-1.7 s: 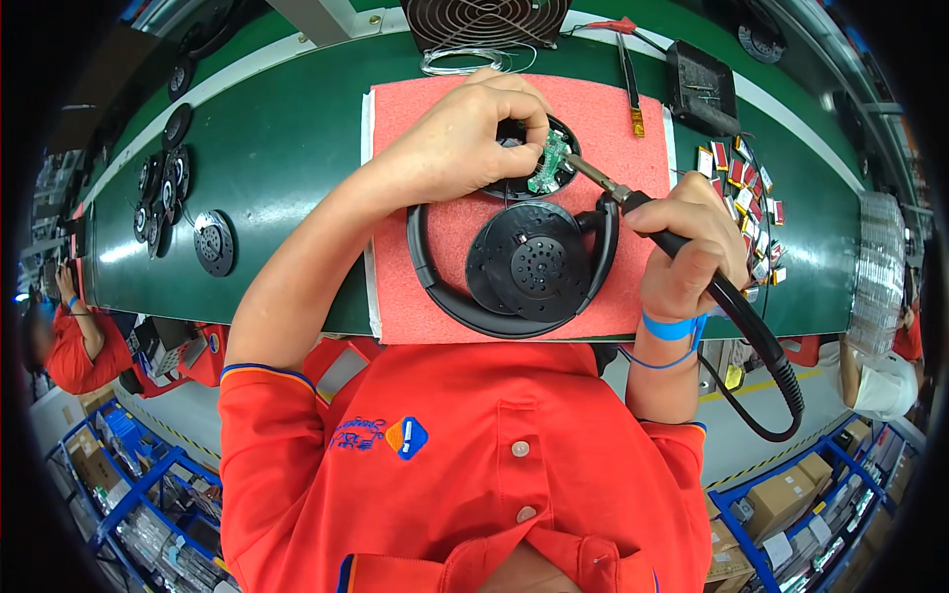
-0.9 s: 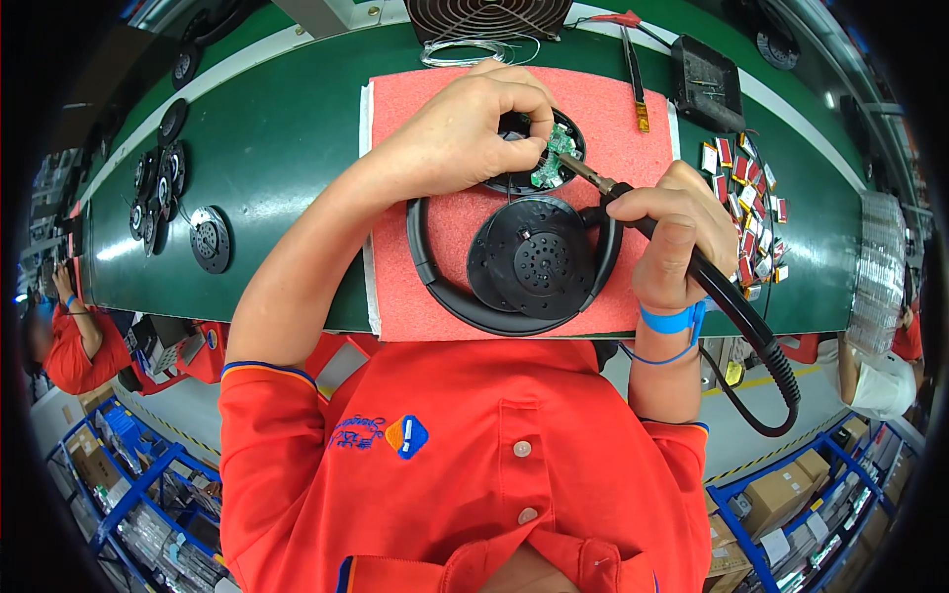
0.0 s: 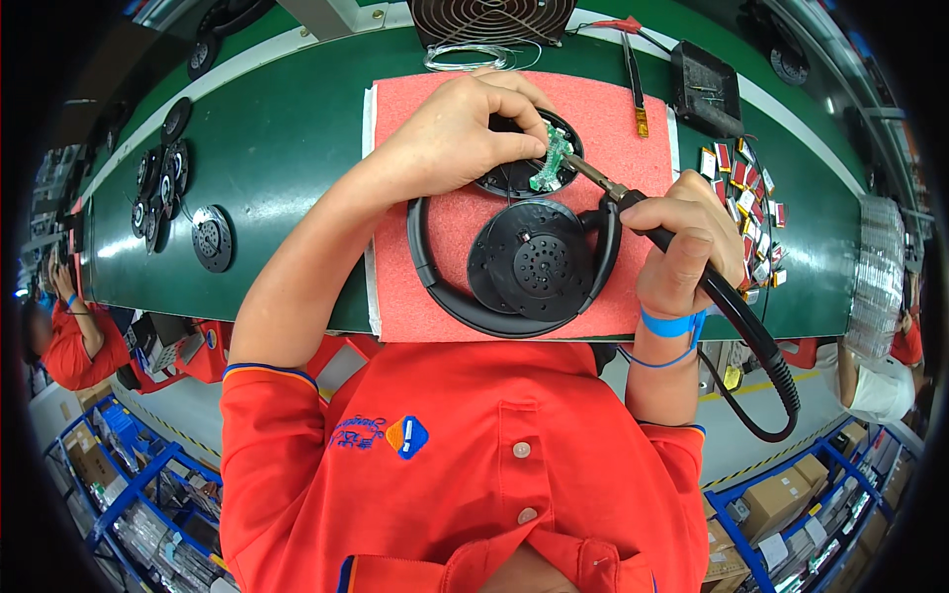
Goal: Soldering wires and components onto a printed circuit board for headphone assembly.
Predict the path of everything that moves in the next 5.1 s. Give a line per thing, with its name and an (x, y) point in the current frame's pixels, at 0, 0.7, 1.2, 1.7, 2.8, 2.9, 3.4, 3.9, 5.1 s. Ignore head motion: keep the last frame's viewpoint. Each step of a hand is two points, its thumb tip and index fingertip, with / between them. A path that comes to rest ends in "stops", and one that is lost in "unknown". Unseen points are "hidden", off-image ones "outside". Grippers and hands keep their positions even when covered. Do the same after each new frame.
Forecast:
black-handled soldering iron: (660, 231) (648, 231) (643, 230) (639, 229) (639, 233) (639, 234) (640, 236) (660, 237) (681, 226)
right hand: (696, 233)/(635, 214) (671, 226)/(626, 217) (665, 227)/(621, 216) (632, 219)/(616, 217) (629, 219)/(616, 220) (629, 219)/(616, 220) (641, 223)/(620, 223) (677, 231)/(642, 222) (719, 226)/(663, 196)

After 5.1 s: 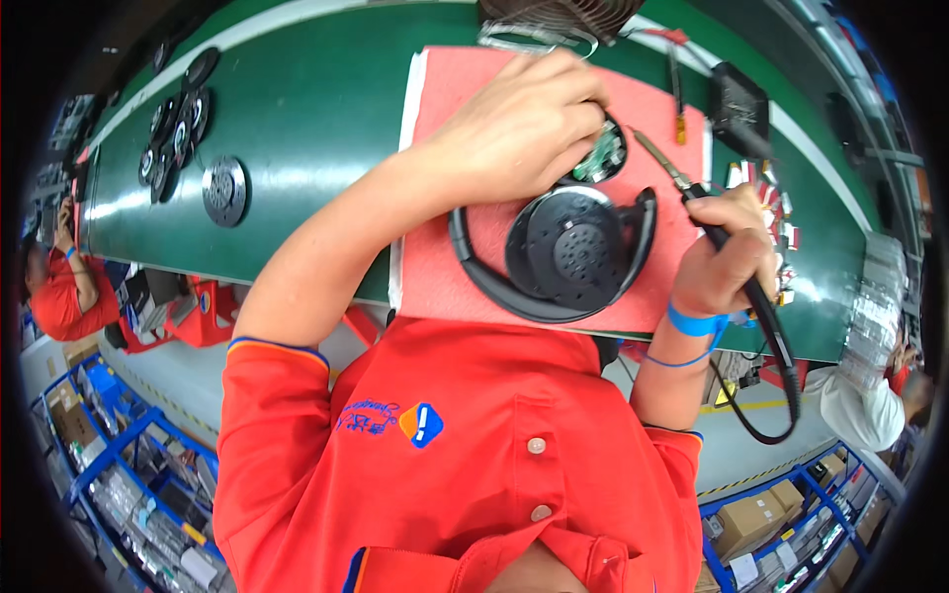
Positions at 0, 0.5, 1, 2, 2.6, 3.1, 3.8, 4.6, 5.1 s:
black-handled soldering iron: (715, 230) (727, 314) (662, 299) (778, 223) (682, 288) (592, 268) (747, 219) (749, 171) (656, 141)
black headphones with exposed green circuit board: (556, 219) (556, 206) (553, 210) (536, 191) (562, 209) (530, 187) (517, 177) (517, 184) (552, 213)
left hand: (582, 141)/(577, 131) (542, 122)/(548, 101) (543, 120)/(560, 102) (521, 113)/(532, 95) (551, 129)/(563, 109) (526, 90)/(529, 95) (495, 81)/(507, 76) (496, 92)/(509, 85) (519, 104)/(544, 85)
right hand: (753, 233)/(698, 200) (696, 292)/(712, 290) (594, 312)/(637, 317) (761, 218)/(778, 213) (630, 297)/(662, 295) (576, 305)/(571, 293) (711, 227)/(732, 226) (741, 177)/(750, 167) (633, 175)/(647, 147)

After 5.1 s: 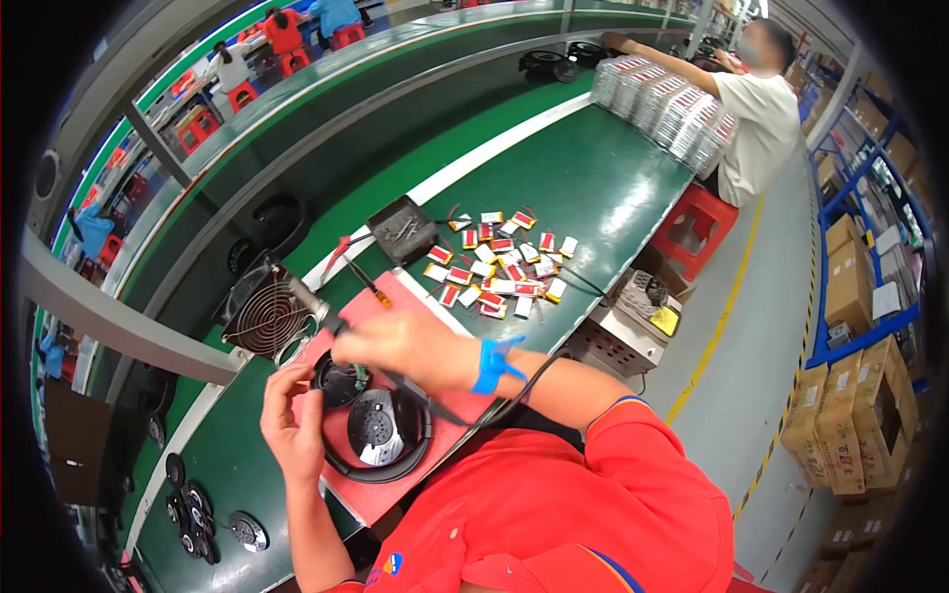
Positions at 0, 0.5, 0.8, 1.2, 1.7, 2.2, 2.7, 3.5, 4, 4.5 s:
black-handled soldering iron: (353, 344) (363, 329) (361, 331) (372, 327) (393, 286) (372, 334) (378, 354) (389, 377) stops
round black perforated speaker plate: (408, 414) (408, 414) (408, 414) (408, 414) (385, 346) (382, 317) stops
small battery with yellow tape and wires: hidden (335, 373) (335, 375) (323, 396) (306, 402) (319, 405) (322, 406) (340, 392) stops
left hand: (310, 391)/(307, 372) (335, 388)/(327, 369) (341, 384)/(331, 359) (335, 387)/(334, 380) (323, 392)/(327, 387) (338, 392)/(340, 392) (341, 388)/(344, 387) (352, 386)/(350, 381) stops
right hand: (367, 367)/(350, 354) (355, 368)/(348, 361) (351, 368)/(341, 354) (392, 395)/(370, 338) (382, 329)/(373, 304) (366, 376)/(352, 354) (368, 384)/(354, 363) (379, 373)/(400, 368) (365, 379)/(391, 378) (364, 377)/(388, 376)

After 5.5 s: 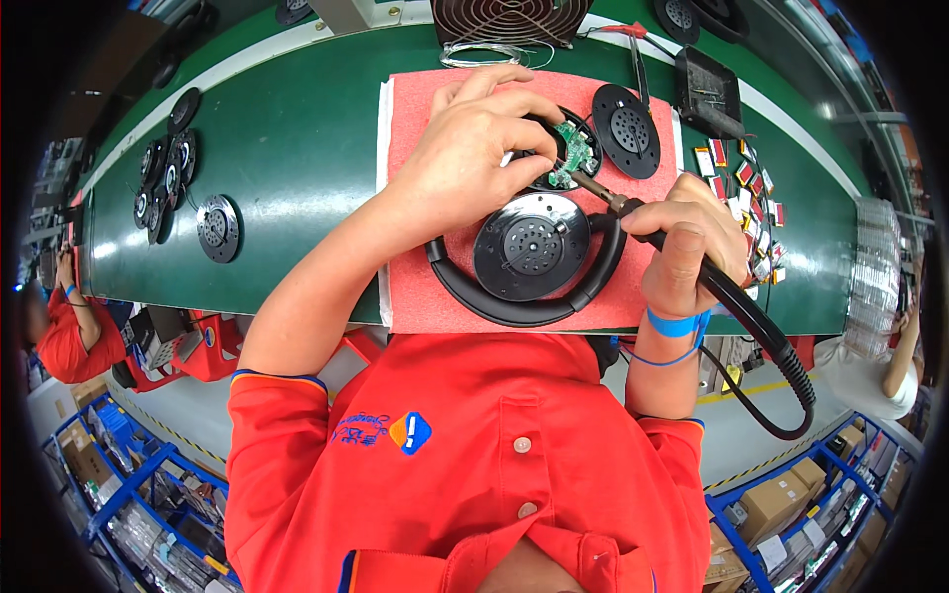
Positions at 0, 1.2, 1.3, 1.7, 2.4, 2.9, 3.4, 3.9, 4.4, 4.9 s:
black-handled soldering iron: (660, 237) (650, 238) (649, 238) (690, 288) (777, 319) (849, 129) (836, 140) (800, 289) (683, 211) (630, 156)
black headphones with exposed green circuit board: (529, 221) (529, 221) (529, 221) (529, 221) (743, 205) (850, 123) (831, 120) stops
round black perforated speaker plate: (626, 129) (626, 129) (626, 129) (626, 129) (753, 136) hidden hidden hidden hidden hidden
left hand: (540, 163)/(543, 158) (542, 164)/(541, 155) (540, 164)/(540, 155) (545, 161)/(543, 159) (483, 93)/(487, 103) (282, 57)/(279, 51) (281, 27)/(265, 14) (315, 5)/outside outside outside
right hand: (692, 226)/(641, 218) (666, 216)/(629, 220) (666, 217)/(629, 223) (623, 294)/(629, 261) (736, 340)/(744, 328) (837, 143)/(841, 129) (824, 147)/(831, 138) (786, 289)/(793, 270) (663, 221)/(669, 206) (604, 177)/(616, 158)

